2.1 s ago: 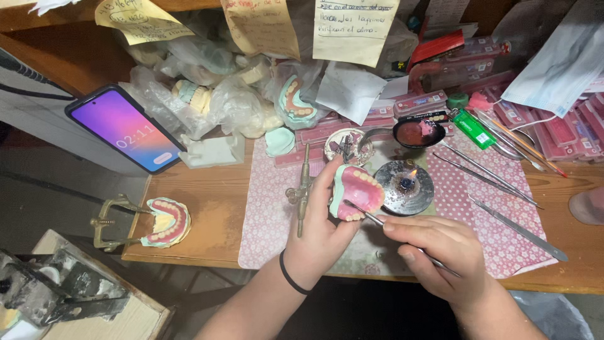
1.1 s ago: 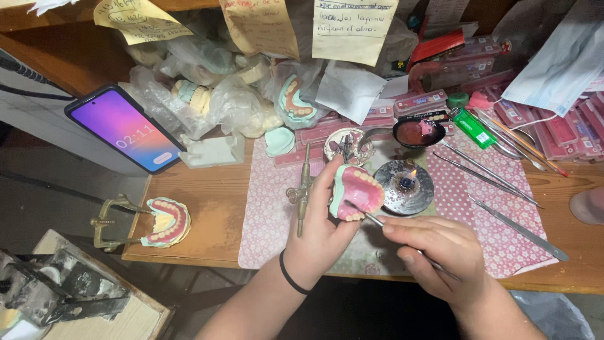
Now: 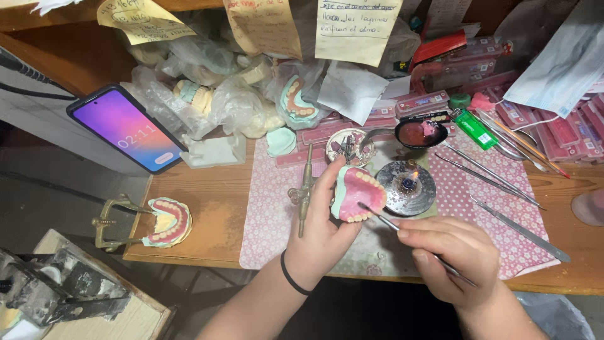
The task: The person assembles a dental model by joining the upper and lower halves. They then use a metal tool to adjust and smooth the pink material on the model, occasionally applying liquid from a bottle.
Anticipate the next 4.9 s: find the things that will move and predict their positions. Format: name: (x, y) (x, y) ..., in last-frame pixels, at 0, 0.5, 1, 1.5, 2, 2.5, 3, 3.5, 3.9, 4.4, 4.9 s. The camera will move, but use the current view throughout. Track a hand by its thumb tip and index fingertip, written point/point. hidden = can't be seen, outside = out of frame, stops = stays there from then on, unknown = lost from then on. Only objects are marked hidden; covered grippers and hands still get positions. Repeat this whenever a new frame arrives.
upper denture model with hinge bar: (358, 195) (357, 195) (356, 195) (357, 195) (358, 196) (359, 197) (360, 196) (359, 195) (357, 198) (361, 203) (325, 270)
metal wax spatula with dark tip: (417, 244) (427, 241) (436, 247) (437, 248) (462, 223) (479, 189) (488, 194) (514, 180) (474, 196) (475, 200) (469, 204)
left hand: (359, 214)/(339, 160) (359, 214)/(337, 160) (358, 214)/(338, 159) (356, 216)/(340, 159) (356, 219)/(340, 161) (360, 219)/(342, 161) (365, 216)/(342, 159) (366, 216)/(342, 159) (361, 219)/(343, 161) (369, 229)/(356, 165) (333, 313)/(349, 231)
right hand: (419, 251)/(403, 238) (426, 246)/(411, 235) (436, 248)/(419, 242) (437, 247)/(420, 243) (463, 230)/(453, 218) (472, 185)/(465, 175) (481, 190)/(474, 182) (497, 236)/(513, 166) (484, 205)/(475, 195) (490, 199)/(479, 190) (373, 213)/(347, 190)

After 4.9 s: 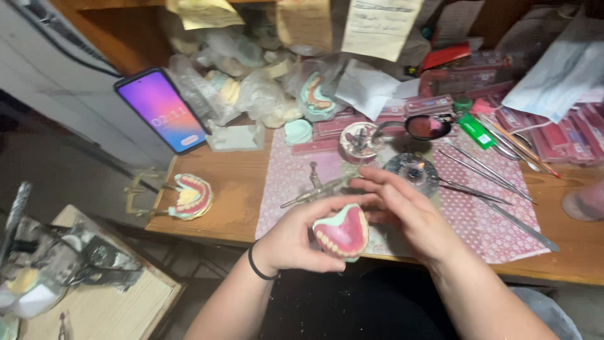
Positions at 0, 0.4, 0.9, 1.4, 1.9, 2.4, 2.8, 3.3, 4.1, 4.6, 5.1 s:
upper denture model with hinge bar: (341, 232) (297, 269) (219, 236) (123, 275) (95, 257) (117, 236) (118, 240) (231, 188) (255, 164) (270, 178) (268, 182)
lower denture model with brass frame: (190, 196) (190, 196) (190, 196) (190, 196) (192, 207) (194, 217) (225, 219) (311, 251) (312, 227) (318, 227) (316, 230)
left hand: (347, 269)/(364, 200) (281, 304)/(323, 241) (266, 242)/(223, 209) (154, 261)/(126, 241) (118, 247)/(105, 232) (142, 229)/(133, 215) (146, 240)/(135, 219) (266, 206)/(252, 176) (286, 168)/(271, 154) (283, 180)/(274, 148) (288, 186)/(278, 152)
right hand: (383, 189)/(360, 172) (293, 215)/(288, 216) (251, 208)/(258, 204) (195, 205)/(194, 186) (184, 169)/(184, 162) (175, 186)/(176, 187) (194, 181)/(206, 189) (298, 171)/(274, 183) (307, 156)/(281, 181) (298, 156)/(289, 193) (304, 157)/(288, 195)

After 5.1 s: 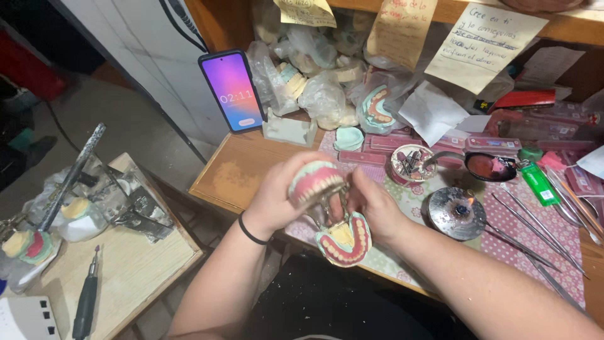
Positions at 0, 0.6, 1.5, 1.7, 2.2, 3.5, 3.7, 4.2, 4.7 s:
upper denture model with hinge bar: (315, 183) (299, 163) (331, 157) (328, 159) (382, 199) (392, 200) stops
lower denture model with brass frame: (344, 240) (319, 200) (333, 183) (331, 185) (375, 231) (386, 229) stops
small plastic bottle with pink liquid: hidden hidden hidden hidden outside (446, 248) (449, 246) (451, 247) (496, 260)
left hand: (333, 192)/(332, 157) (307, 171)/(308, 139) (339, 203)/(326, 133) (337, 204)/(322, 132) (367, 246)/(379, 174) (381, 250)/(394, 180) (382, 251)/(395, 180) (383, 253)/(395, 180) (388, 254)/(393, 182)
right hand: (353, 168)/(327, 199) (329, 213)/(322, 170) (337, 187)/(345, 160) (337, 190)/(344, 158) (564, 278)/(570, 283) (413, 273)/(442, 225) (418, 265)/(443, 223) (422, 267)/(441, 227) (454, 272)/(475, 238)

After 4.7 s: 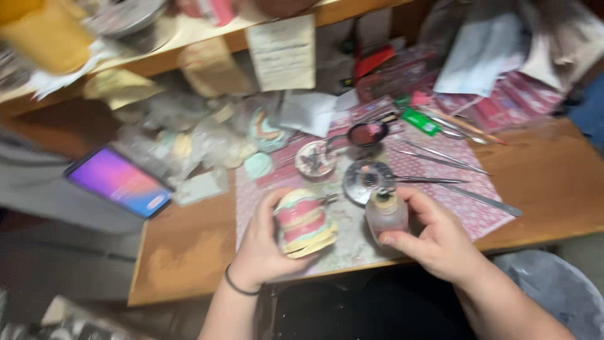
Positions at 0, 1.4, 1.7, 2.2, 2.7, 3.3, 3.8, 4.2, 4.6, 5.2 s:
small plastic bottle with pink liquid: (387, 216) (460, 176) stops
long double-ended metal carver: (436, 161) (436, 161) (431, 159) (438, 173) (390, 187) (388, 184) (389, 185) (389, 190) stops
left hand: (323, 255)/(291, 192) (322, 259)/(286, 192) (323, 263)/(291, 190) (317, 265)/(288, 188) (317, 262)/(289, 185) (314, 260)/(289, 184) stops
right hand: (382, 237)/(385, 198) (459, 165)/(449, 153) (457, 166)/(456, 158) (383, 195)/(393, 186) (326, 204)/(334, 196) (321, 201)/(329, 194) (318, 205)/(328, 197) (314, 207)/(323, 201) stops

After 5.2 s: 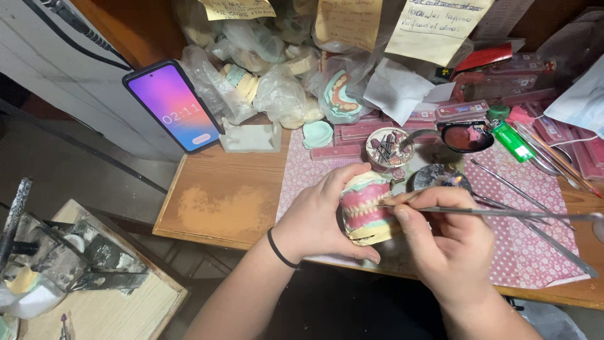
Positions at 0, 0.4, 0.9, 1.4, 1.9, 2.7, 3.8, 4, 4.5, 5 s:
long double-ended metal carver: (491, 212) (489, 221) (492, 213) (492, 196) (496, 196) (484, 193) (498, 187) (499, 187) (501, 187) (547, 182)
right hand: (404, 210)/(418, 206) (404, 209)/(414, 206) (406, 205)/(415, 205) (407, 198)/(421, 194) (412, 198)/(426, 195) (407, 198)/(419, 198) (416, 195)/(429, 191) (412, 192)/(426, 189) (412, 193)/(426, 191) (483, 175)/(506, 178)

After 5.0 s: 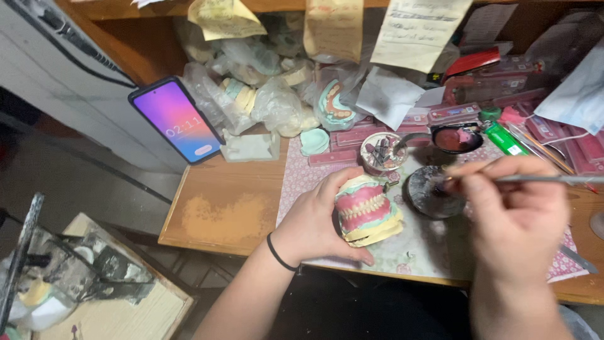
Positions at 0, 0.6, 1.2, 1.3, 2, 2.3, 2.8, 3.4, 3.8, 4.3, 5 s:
upper denture model with hinge bar: (361, 195) (372, 204) (389, 204) stops
lower denture model with brass frame: (372, 225) (384, 237) (396, 236) stops
long double-ended metal carver: (528, 178) (577, 105) (590, 108) (594, 115) (507, 226) (505, 225) (502, 226) (502, 224) (507, 223) (507, 235) (507, 219)
left hand: (369, 263)/(361, 172) (384, 268)/(372, 181) (400, 266)/(385, 183) stops
right hand: (469, 173)/(490, 176) (510, 133)/(514, 126) (525, 126)/(541, 120) (535, 127)/(553, 122) (443, 218)/(458, 217) (438, 217)/(455, 216) (435, 219)/(450, 219) (436, 218)/(449, 218) (440, 221)/(455, 219) (437, 223)/(452, 225) (442, 216)/(458, 216)

